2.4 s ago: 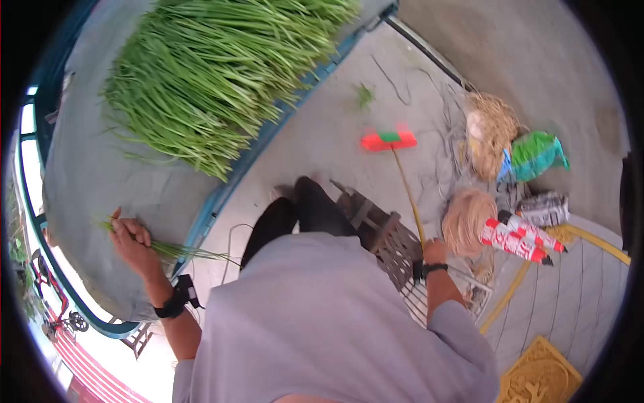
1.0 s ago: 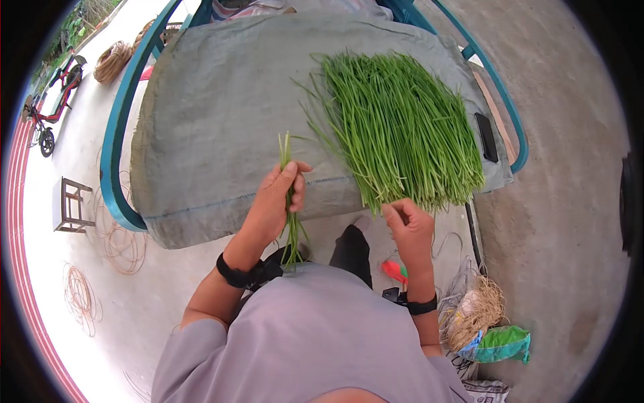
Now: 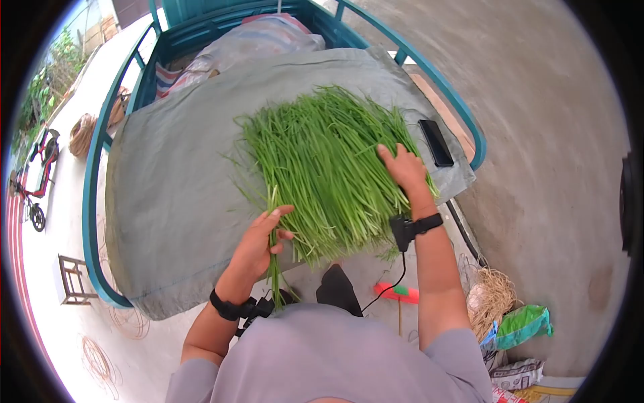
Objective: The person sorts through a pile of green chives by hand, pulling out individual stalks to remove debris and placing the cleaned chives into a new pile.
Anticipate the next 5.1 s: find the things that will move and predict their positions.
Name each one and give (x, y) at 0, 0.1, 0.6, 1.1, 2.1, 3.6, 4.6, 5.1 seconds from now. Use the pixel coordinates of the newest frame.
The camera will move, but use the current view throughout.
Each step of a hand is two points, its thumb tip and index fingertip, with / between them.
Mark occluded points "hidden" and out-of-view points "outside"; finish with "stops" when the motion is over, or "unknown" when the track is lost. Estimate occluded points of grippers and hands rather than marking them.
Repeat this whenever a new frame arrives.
handful of green chives: (274, 247) (275, 242) (275, 233) (262, 236) (231, 246) (236, 261) (195, 298) (201, 297)
large pile of green chives: (330, 171) (324, 171) (315, 176) (315, 176) (292, 184) stops
thin bundle of green chives: hidden (404, 140) (404, 140) (404, 140) (401, 138) (390, 144) stops
left hand: (276, 211)/(289, 210) (278, 207)/(291, 206) (275, 202)/(286, 202) (268, 208)/(280, 206) (233, 220)/(242, 215) (249, 255)/(250, 260) (195, 284)/(213, 276) (191, 276)/(213, 273)
right hand: (381, 148)/(400, 148) (375, 149)/(395, 151) (355, 157)/(373, 161) (373, 153)/(384, 156) (390, 163)/(407, 148) (305, 245)/(295, 239) (232, 286)/(231, 280) (226, 292)/(234, 290)

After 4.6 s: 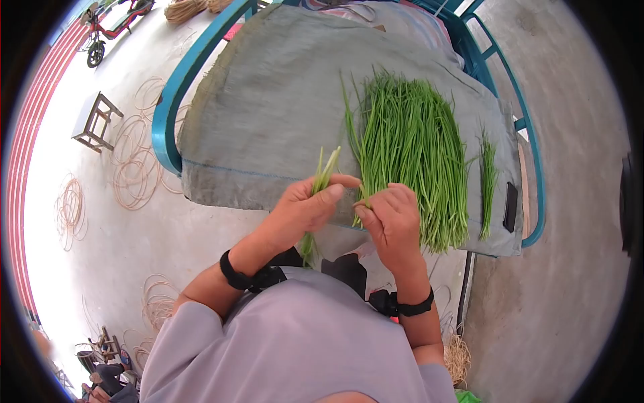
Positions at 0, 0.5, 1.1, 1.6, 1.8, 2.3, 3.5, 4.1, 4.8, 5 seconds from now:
handful of green chives: (316, 201) (314, 205) (271, 202) (235, 214) (232, 218) (226, 255) (320, 243) (282, 247) (241, 220) (294, 218)
left hand: (338, 187)/(353, 191) (327, 177)/(348, 188) (216, 162)/(237, 157) (166, 193)/(175, 187) (166, 198)/(174, 194) (177, 202)/(192, 196) (350, 223)/(356, 218) (297, 223)/(314, 225) (234, 179)/(247, 173) (321, 209)/(324, 199)
right hand: (361, 212)/(365, 206) (346, 214)/(346, 217) (386, 243)/(381, 255) (408, 256)/(400, 268) (410, 256)/(400, 268) (410, 275)/(407, 267) (389, 269)/(387, 249) (309, 252)/(307, 263) (345, 270)/(337, 281) (353, 269)/(347, 271)

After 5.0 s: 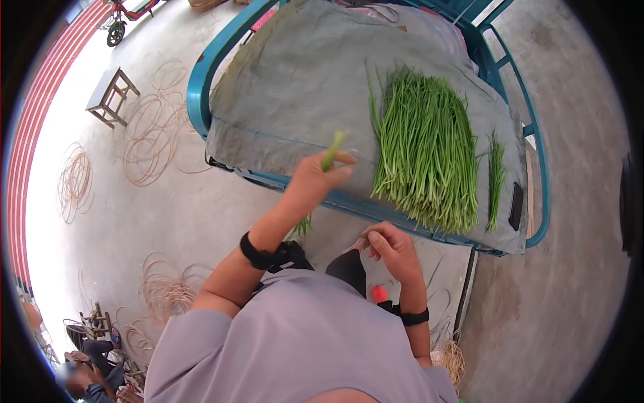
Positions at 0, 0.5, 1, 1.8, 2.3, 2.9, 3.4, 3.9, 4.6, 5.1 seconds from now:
handful of green chives: (320, 176) (356, 168) (334, 176) (315, 167) (282, 161) (281, 162) (348, 170) (343, 163) (342, 177) (320, 166)
left hand: (347, 168)/(350, 161) (384, 166)/(383, 158) (363, 162)/(363, 165) (310, 126)/(331, 140) (244, 105)/(258, 108) (265, 104)/(281, 113) (375, 169)/(380, 159) (366, 158)/(371, 147) (365, 153)/(369, 157) (332, 132)/(340, 137)
right hand: (373, 233)/(365, 237) (405, 243)/(396, 244) (402, 213)/(407, 190) (364, 217)/(358, 222) (376, 226)/(368, 235) (416, 230)/(403, 244) (414, 240)/(397, 248) (413, 238)/(397, 245) (371, 182)/(371, 165) (386, 175)/(378, 173)

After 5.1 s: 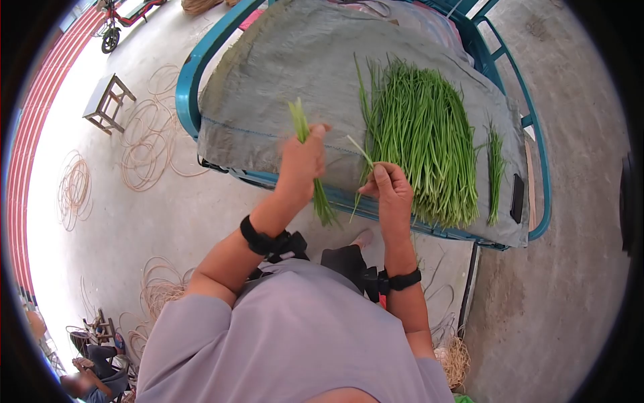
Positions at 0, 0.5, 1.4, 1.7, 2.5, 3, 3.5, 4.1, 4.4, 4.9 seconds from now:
handful of green chives: (310, 161) (326, 168) (295, 168) (279, 157) (291, 162) (272, 162) (251, 163) (336, 139) (355, 135) (336, 145)
left hand: (320, 126)/(329, 131) (329, 126)/(343, 135) (293, 121)/(318, 122) (286, 123)/(306, 120) (283, 115)/(295, 123) (239, 110)/(248, 113) (203, 117)/(213, 119) (358, 141)/(360, 132) (369, 139)/(372, 130) (363, 146)/(370, 137)
right hand: (379, 168)/(371, 167) (370, 208)/(365, 198) (345, 170)/(341, 154) (347, 163)/(358, 153) (351, 188)/(354, 186) (365, 210)/(364, 207) (367, 216)/(365, 213) (381, 224)/(373, 226) (387, 234)/(380, 234) (382, 228)/(374, 229)

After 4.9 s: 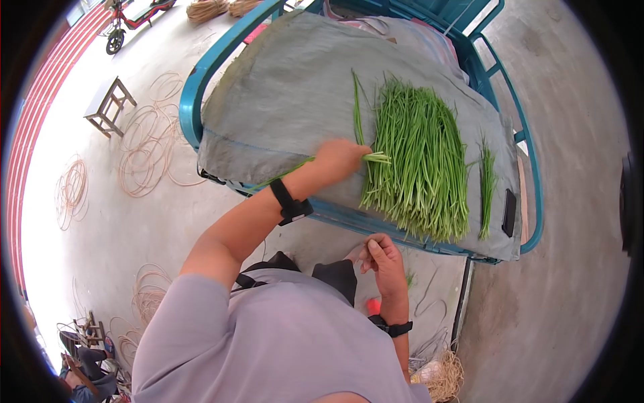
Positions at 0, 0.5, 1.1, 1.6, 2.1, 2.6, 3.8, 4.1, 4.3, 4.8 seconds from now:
handful of green chives: (332, 161) (327, 162) (312, 196) (308, 202) (280, 169) (286, 179) (350, 188) (358, 216) (357, 211) (289, 160)
left hand: (358, 163)/(364, 154) (349, 165)/(352, 161) (347, 164)/(350, 165) (330, 160)/(338, 171) (252, 115)/(266, 120) (255, 120)/(268, 125) (378, 202)/(387, 181) (386, 230)/(397, 214) (386, 216)/(390, 215) (255, 111)/(275, 119)
right hand: (374, 242)/(367, 243) (377, 240)/(371, 241) (360, 212)/(370, 181) (331, 209)/(323, 217) (366, 242)/(360, 255) (389, 245)/(381, 257) (426, 227)/(431, 220) (399, 232)/(410, 212) (373, 221)/(383, 195) (376, 240)/(373, 244)

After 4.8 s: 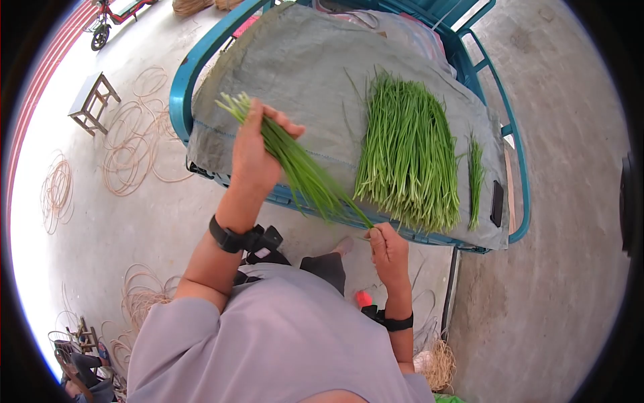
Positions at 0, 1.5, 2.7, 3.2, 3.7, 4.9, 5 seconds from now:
handful of green chives: (287, 151) (291, 152) (325, 162) (308, 140) (311, 125) (295, 137) (296, 139)
left hand: (252, 101)/(273, 110) (301, 106)/(304, 122) (350, 140)/(357, 164) (329, 119)/(336, 141) (310, 89)/(321, 103) (298, 101)/(301, 114) (300, 100)/(302, 113)
right hand: (374, 230)/(370, 235) (381, 173)/(387, 172) (390, 136)/(381, 143) (346, 131)/(337, 123) (308, 154)/(307, 169) (418, 223)/(403, 239) (398, 208)/(386, 222)

